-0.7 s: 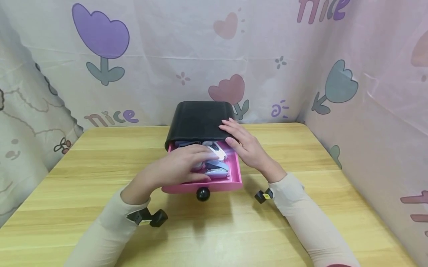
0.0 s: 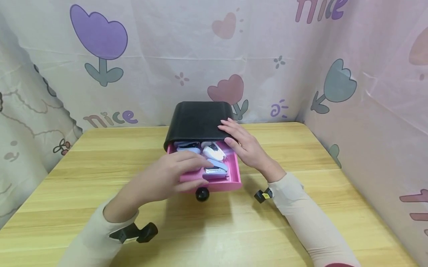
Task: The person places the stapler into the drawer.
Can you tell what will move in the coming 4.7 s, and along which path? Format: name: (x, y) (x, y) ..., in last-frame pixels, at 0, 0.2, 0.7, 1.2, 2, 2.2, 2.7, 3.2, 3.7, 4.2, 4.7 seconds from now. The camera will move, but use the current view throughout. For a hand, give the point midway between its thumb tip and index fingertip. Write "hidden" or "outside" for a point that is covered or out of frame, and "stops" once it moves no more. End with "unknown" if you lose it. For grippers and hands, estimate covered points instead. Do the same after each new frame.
pink drawer with black knob: (203, 176) (203, 176) (203, 176) (203, 176) (203, 176) (202, 174) (201, 171) (202, 161) (202, 154) (202, 148) (203, 147)
left hand: (204, 178) (201, 183) (195, 188) (205, 205) (203, 197) (202, 194) (203, 188) (201, 172) (201, 160) (202, 152) (203, 151)

